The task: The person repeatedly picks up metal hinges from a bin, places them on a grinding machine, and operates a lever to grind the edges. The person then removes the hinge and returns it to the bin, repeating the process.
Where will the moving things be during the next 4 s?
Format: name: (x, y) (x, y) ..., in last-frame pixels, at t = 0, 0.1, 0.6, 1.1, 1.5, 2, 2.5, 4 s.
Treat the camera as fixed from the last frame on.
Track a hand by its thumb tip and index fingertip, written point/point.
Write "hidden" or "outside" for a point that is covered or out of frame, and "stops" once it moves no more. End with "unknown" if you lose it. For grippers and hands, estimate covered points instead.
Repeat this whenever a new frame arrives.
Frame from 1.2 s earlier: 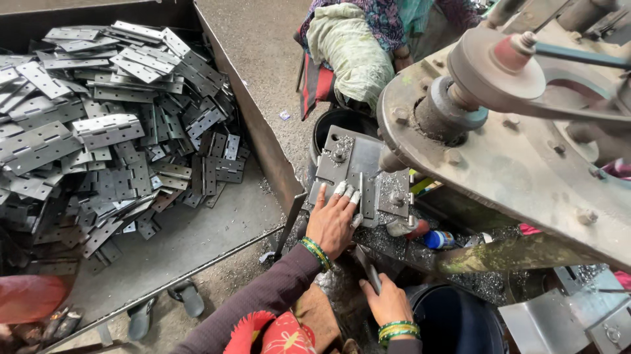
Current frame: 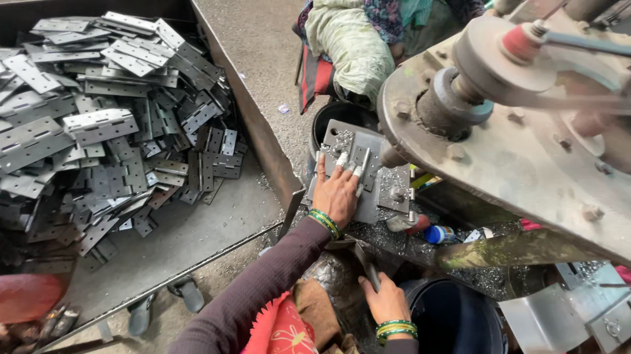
steel hinge with holes: (363, 169) (363, 167) (364, 157) (365, 156) (360, 207) (369, 199) (359, 190) (363, 178)
left hand: (353, 191)/(357, 170) (351, 188)/(356, 169) (357, 179)/(358, 166) (361, 176)/(358, 154) (348, 227)/(356, 209) (366, 200)/(368, 185) (357, 216)/(354, 183) (353, 203)/(354, 179)

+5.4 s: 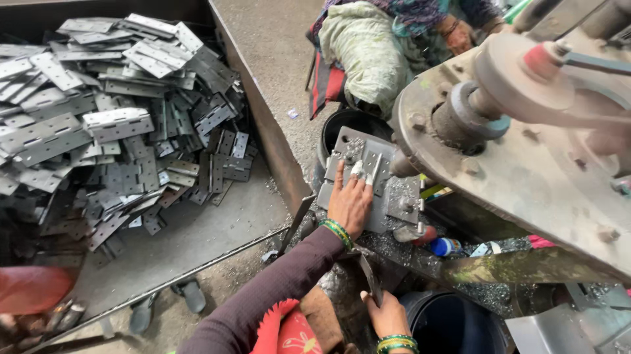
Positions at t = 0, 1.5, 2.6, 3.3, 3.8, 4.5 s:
steel hinge with holes: hidden hidden (197, 181) (197, 181) (207, 172) (217, 205)
left hand: (362, 194)/(363, 185) (367, 189)/(368, 178) (236, 210)/(233, 195) (221, 183)/(195, 185) (243, 188)/(224, 170) (219, 221)/(215, 208)
right hand: (365, 289)/(376, 295) (362, 294)/(374, 310) (369, 282)/(378, 286) (374, 293)/(382, 292) (375, 296)/(383, 296) (370, 294)/(380, 293)

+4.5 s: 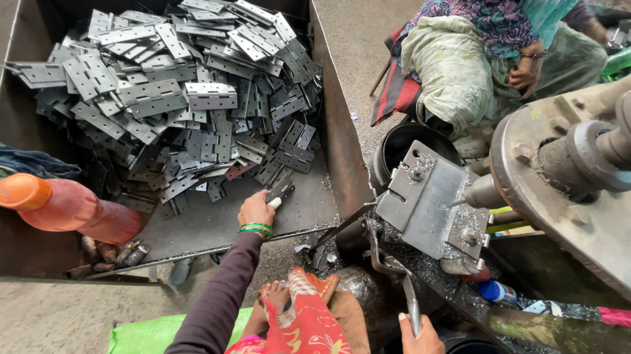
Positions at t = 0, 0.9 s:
left hand: (269, 204)/(268, 191) (271, 191)/(271, 185)

